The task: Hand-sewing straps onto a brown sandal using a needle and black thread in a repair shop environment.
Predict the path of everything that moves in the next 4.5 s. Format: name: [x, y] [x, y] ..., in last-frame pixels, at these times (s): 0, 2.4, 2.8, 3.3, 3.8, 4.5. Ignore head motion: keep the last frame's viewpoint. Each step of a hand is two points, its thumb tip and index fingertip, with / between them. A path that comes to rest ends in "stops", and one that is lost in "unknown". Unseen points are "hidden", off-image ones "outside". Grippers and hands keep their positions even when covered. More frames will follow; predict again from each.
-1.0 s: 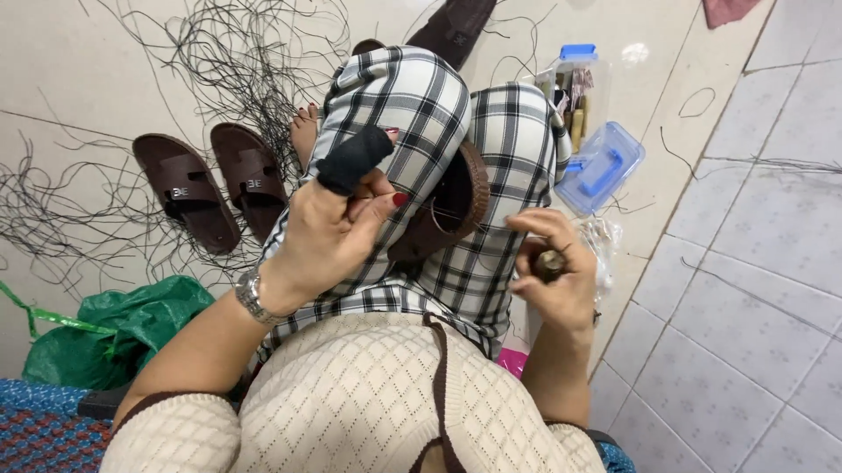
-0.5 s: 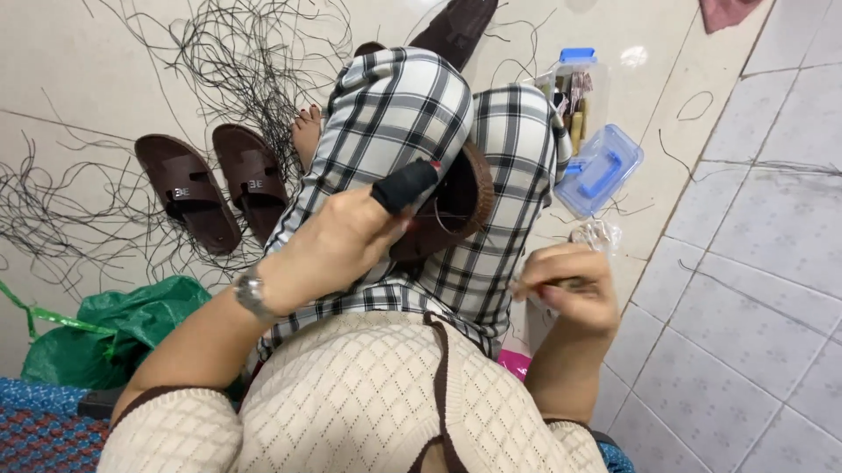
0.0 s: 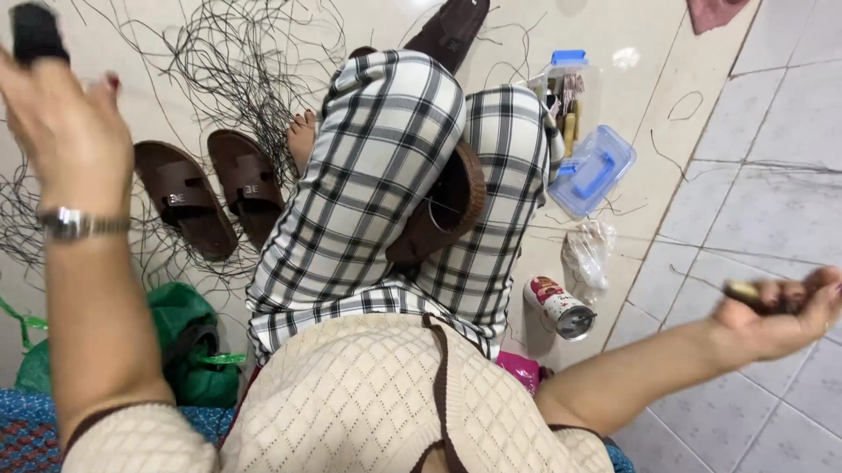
brown sandal: [447, 204] [447, 204] [447, 204] [451, 198] [457, 197] [463, 178]
wooden-handled sewing awl: [753, 297] [521, 258] [518, 246] [516, 245] [507, 240] [506, 241]
length of black thread: [579, 229] [427, 201] hidden hidden hidden [452, 217]
left hand: [121, 75]/[74, 48] [150, 108]/[126, 94] [440, 197]/[408, 176] [476, 192]/[452, 163] [482, 186]/[455, 153] [438, 242]/[450, 228]
right hand: [820, 285]/[818, 292] [508, 259]/[495, 232] [506, 247]/[485, 219] [498, 250]/[487, 218] [481, 240]/[484, 220] [492, 235]/[487, 225]

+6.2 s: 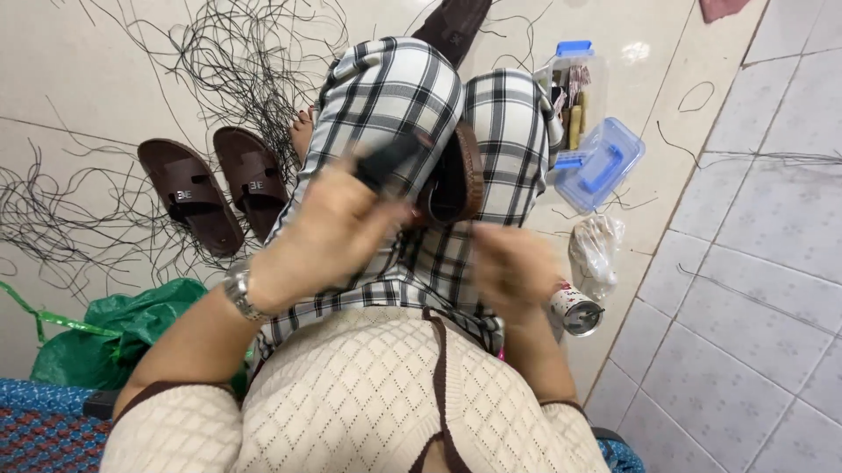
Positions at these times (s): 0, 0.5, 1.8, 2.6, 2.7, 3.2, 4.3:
wooden-handled sewing awl: [510, 263] [563, 250] [531, 236] [509, 216] [508, 221] [507, 229] [547, 262]
length of black thread: [445, 210] [498, 226] [440, 204] [449, 211] [450, 212] [456, 217] [497, 225]
left hand: [399, 214]/[392, 202] [430, 227]/[426, 212] [411, 176]/[348, 172] [488, 208]/[466, 151] [485, 215]/[468, 147] [444, 240]/[460, 225] [463, 213]/[459, 204]
right hand: [512, 243]/[510, 244] [554, 232]/[573, 207] [521, 235]/[491, 205] [510, 224]/[482, 201] [509, 224]/[480, 199] [507, 233]/[496, 218] [505, 262]/[509, 256]

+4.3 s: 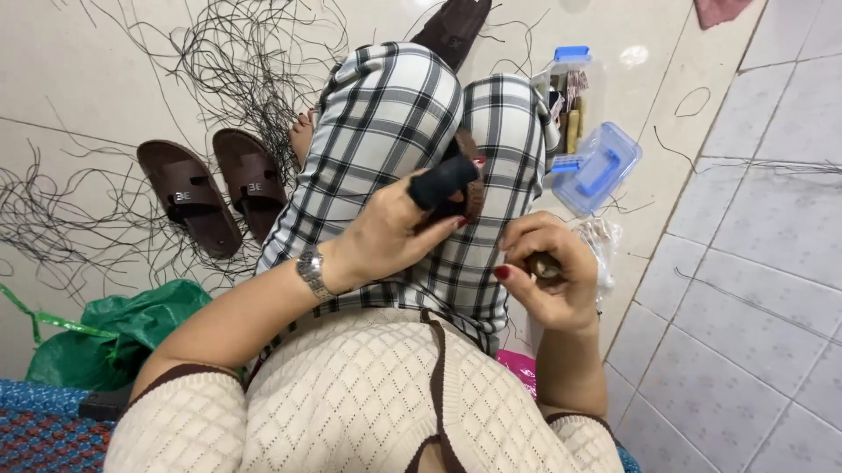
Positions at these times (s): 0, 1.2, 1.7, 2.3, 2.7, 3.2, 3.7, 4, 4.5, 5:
brown sandal: [463, 184] [454, 184] [454, 184] [454, 184] [526, 131] [476, 123] [463, 155] [467, 156] [474, 155] [475, 158]
wooden-handled sewing awl: [541, 265] [752, 284] [511, 243] [571, 238] [615, 234] [509, 236] [507, 267] [509, 261] [518, 260] [504, 247]
length of black thread: [492, 229] [601, 233] [468, 218] hidden hidden hidden hidden hidden hidden hidden
left hand: [458, 216]/[454, 207] [176, 75]/[141, 53] [456, 205]/[412, 221] [452, 282]/[422, 279] [357, 123]/[358, 132] [386, 207]/[379, 202] [431, 265]/[448, 193] [436, 260]/[456, 188] [451, 258]/[442, 215] [451, 253]/[434, 215]
right hand: [500, 265]/[504, 259] [829, 273]/[830, 277] [477, 220]/[473, 231] [487, 156]/[500, 130] [597, 186]/[631, 139] [484, 225]/[495, 211] [502, 272]/[491, 243] [500, 269]/[478, 246] [510, 272]/[484, 227] [495, 248]/[472, 229]

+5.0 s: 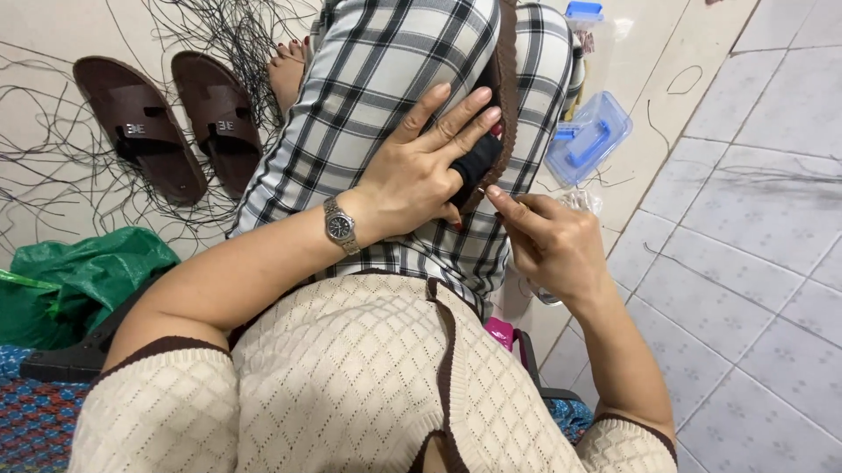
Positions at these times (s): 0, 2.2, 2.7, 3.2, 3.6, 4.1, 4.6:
wooden-handled sewing awl: [524, 213] [537, 242] [537, 242] [537, 242] [537, 242] [518, 236] [513, 226]
length of black thread: hidden hidden outside [450, 271] [437, 320] [449, 210] [462, 207]

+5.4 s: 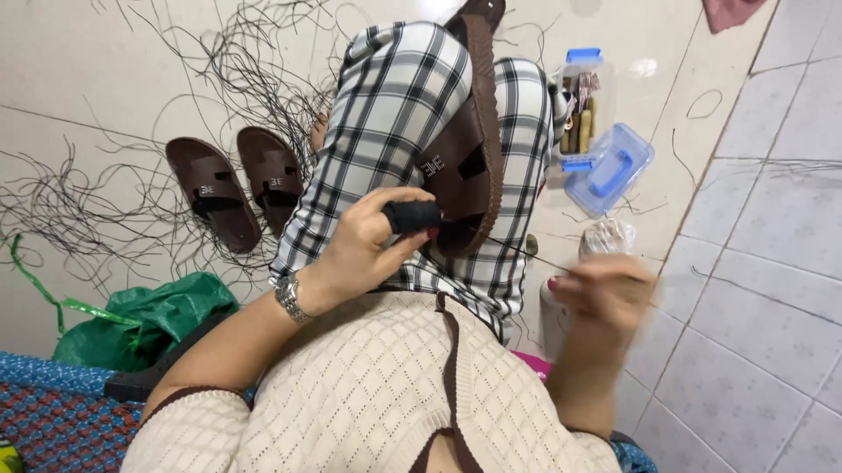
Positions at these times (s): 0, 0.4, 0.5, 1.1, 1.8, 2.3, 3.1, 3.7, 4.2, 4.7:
wooden-handled sewing awl: [585, 282] [604, 273] [609, 271] [648, 252] [653, 159] [495, 267] [578, 204] [623, 219] [526, 258] [533, 246]
length of black thread: [513, 256] [594, 312] [585, 303] [520, 240] [364, 137] [447, 240] [338, 130] [409, 215] [386, 230] [461, 231]
left hand: [433, 235]/[435, 215] [311, 159]/[292, 164] unknown

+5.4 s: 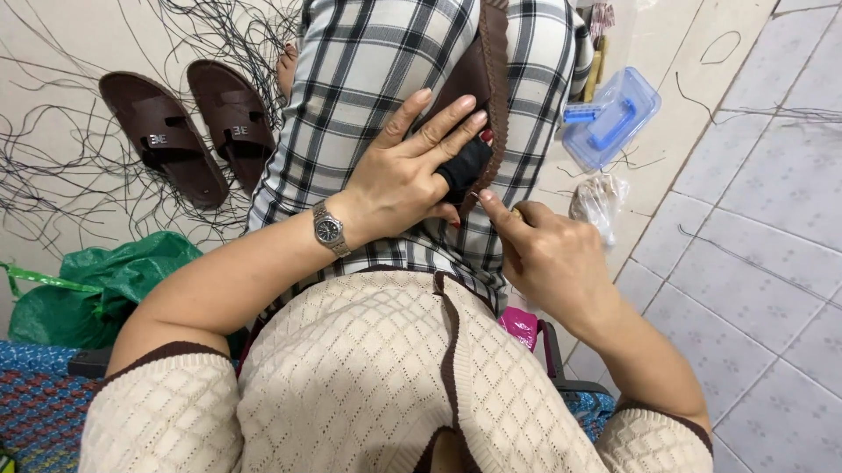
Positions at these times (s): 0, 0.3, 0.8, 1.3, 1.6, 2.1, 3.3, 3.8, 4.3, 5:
brown sandal: [479, 105] [466, 107] [460, 130] [460, 130] [460, 130] [464, 128] [463, 139] stops
wooden-handled sewing awl: [517, 217] [507, 226] [490, 242] [488, 236] [513, 243] [526, 264] [757, 350] [687, 287] [518, 252] [509, 252]
length of black thread: [455, 217] [454, 221] [451, 229] [448, 227] [462, 228] [479, 243] [620, 286] [535, 266] [458, 244] [457, 241]
left hand: [481, 220]/[435, 181] [451, 229]/[438, 197] [432, 251]/[399, 254] [434, 242]/[436, 235] [444, 244]/[455, 225] [453, 232]/[456, 205] [129, 92]/[99, 83] [455, 293]/[451, 308] [432, 258]/[383, 296] [443, 220]/[410, 228]
right hand: [515, 228]/[486, 193] [503, 231]/[479, 205] [484, 252]/[482, 239] [485, 244]/[481, 233] [512, 260]/[494, 233] [483, 267]/[490, 262] [822, 374]/[786, 374] [663, 261]/[681, 245] [487, 240]/[489, 212] [469, 242]/[467, 245]

